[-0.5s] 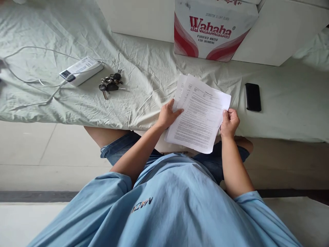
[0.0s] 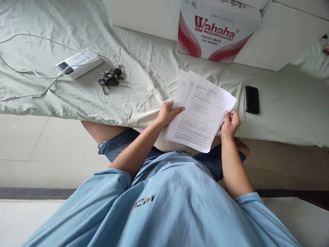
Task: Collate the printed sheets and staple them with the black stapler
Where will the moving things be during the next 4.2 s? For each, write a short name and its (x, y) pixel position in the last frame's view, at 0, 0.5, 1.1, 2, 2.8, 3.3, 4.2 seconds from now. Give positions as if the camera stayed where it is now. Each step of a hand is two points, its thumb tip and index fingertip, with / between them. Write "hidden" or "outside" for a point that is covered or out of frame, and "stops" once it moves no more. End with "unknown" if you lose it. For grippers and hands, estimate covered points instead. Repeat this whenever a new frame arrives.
stack of printed white sheets: (200, 112) (199, 111) (205, 110) (243, 85) (228, 108) (229, 98) (224, 121)
left hand: (186, 109)/(184, 106) (185, 108)/(182, 107) (192, 105)/(186, 104) (188, 93)/(184, 86) (189, 106)/(188, 99) (189, 99)/(185, 103) (178, 99)/(185, 93)
right hand: (226, 111)/(226, 112) (233, 115)/(232, 116) (206, 152)/(198, 144) (246, 119)/(250, 115) (238, 115)/(245, 114) (230, 115)/(237, 106) (219, 141)/(222, 135)

